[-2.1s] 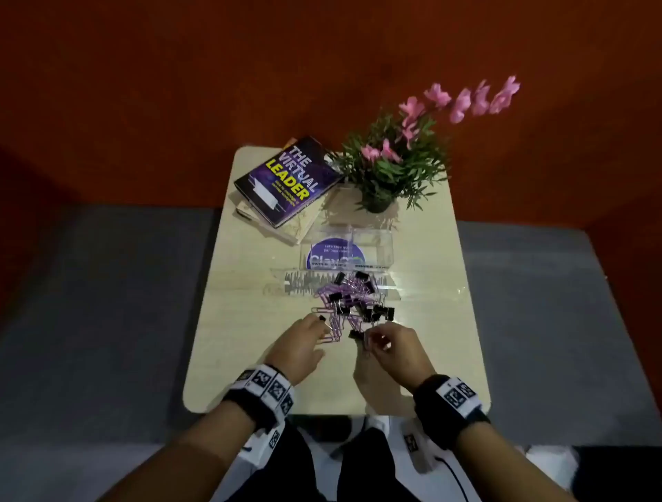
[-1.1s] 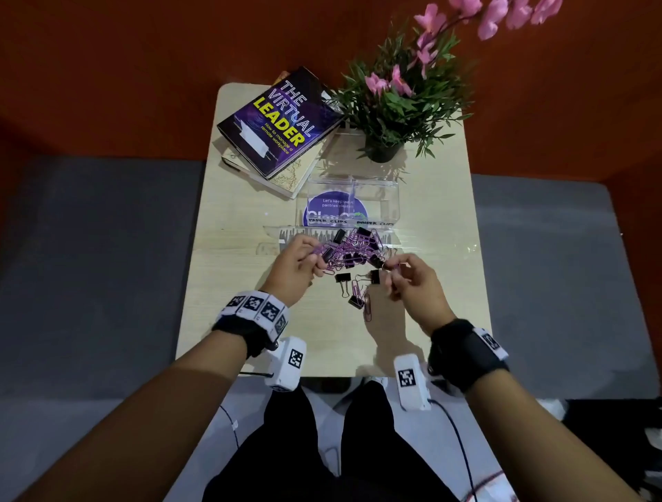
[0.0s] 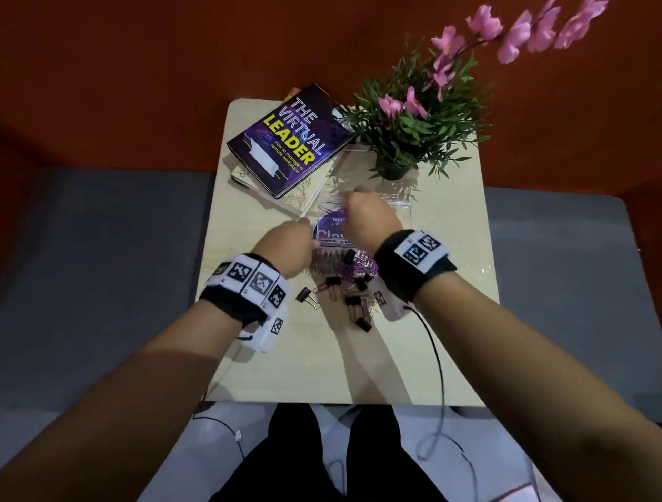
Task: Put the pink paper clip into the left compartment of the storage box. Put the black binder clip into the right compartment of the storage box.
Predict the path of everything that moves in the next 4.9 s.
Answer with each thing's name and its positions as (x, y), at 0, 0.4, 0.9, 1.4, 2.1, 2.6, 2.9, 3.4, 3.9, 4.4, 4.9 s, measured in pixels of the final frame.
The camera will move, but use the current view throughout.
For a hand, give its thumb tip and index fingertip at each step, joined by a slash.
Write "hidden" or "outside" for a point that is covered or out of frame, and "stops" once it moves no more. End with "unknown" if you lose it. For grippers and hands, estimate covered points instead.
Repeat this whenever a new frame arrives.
bunch of pink paper clips: (339, 248) (344, 226) stops
left hand: (312, 241)/(305, 239) (342, 225)/(341, 210) (341, 276)/(339, 265) (346, 270)/(342, 269) (324, 264)/(337, 252) (329, 252)/(337, 244) (326, 294)/(332, 279) (335, 287)/(328, 275) (320, 289)/(329, 268) (338, 270)/(338, 268) (332, 272)/(336, 269)
right hand: (349, 221)/(347, 216) (382, 264)/(370, 264) (372, 276)/(364, 269) (374, 266)/(383, 270) (399, 223)/(397, 228) (389, 227)/(380, 230) (368, 274)/(366, 277) (370, 292)/(358, 278) (374, 296)/(361, 286) (396, 295)/(395, 295) (378, 271)/(383, 274)

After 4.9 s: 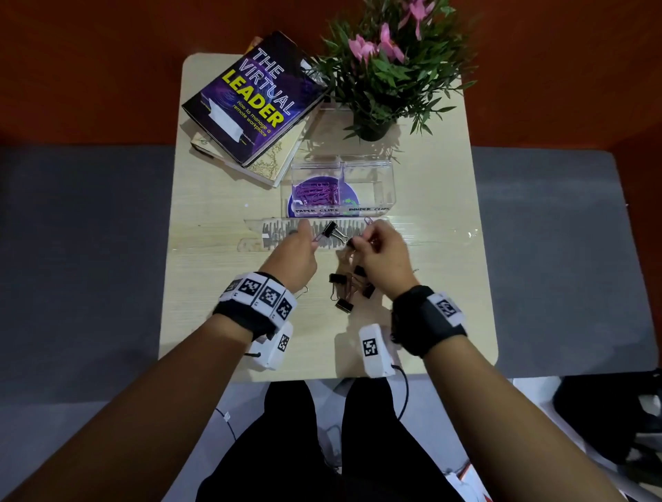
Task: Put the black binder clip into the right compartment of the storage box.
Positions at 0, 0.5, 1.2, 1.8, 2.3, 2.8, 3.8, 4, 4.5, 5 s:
bunch of black binder clips: hidden hidden hidden hidden hidden hidden (392, 264) (379, 264) (378, 258) (361, 181)
pink paper clip: (368, 223) (368, 223) (370, 222) (372, 222) (379, 225) (411, 174) hidden hidden hidden hidden
left hand: (310, 245)/(314, 241) (357, 281)/(342, 273) (321, 207)/(319, 203) (329, 253)/(335, 238) (356, 291)/(354, 263) (369, 278)/(373, 274) (320, 313)/(293, 241) (342, 290)/(333, 241) (337, 266)/(339, 252) (332, 260)/(334, 258)
right hand: (359, 241)/(364, 243) (377, 257)/(383, 266) (367, 221)/(377, 229) (380, 213)/(373, 216) (381, 229)/(381, 229) (408, 179)/(417, 178) (377, 296)/(385, 239) (370, 288)/(372, 245) (370, 271)/(365, 259) (361, 194)/(354, 173)

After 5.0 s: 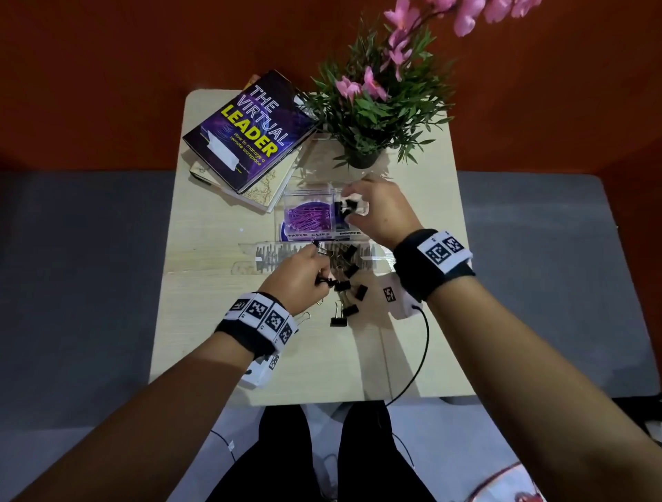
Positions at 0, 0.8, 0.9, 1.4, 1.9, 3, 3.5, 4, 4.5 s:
black binder clip: (338, 321) (338, 321) (338, 321) (338, 321) (338, 321) (338, 321) (338, 321) (317, 335) (311, 311)
left hand: (322, 283)/(324, 281) (354, 220)/(358, 217) (353, 220)/(359, 210) (320, 338)/(307, 280) (305, 300)/(305, 292) (304, 272)/(330, 245) (294, 264)/(297, 261) (337, 351)/(333, 318) (320, 319)/(318, 311)
right hand: (350, 220)/(343, 200) (337, 294)/(344, 249) (337, 293)/(344, 256) (342, 289)/(343, 281) (361, 289)/(365, 289) (356, 215)/(359, 202) (329, 277)/(326, 266) (350, 301)/(339, 296) (353, 296)/(354, 298)

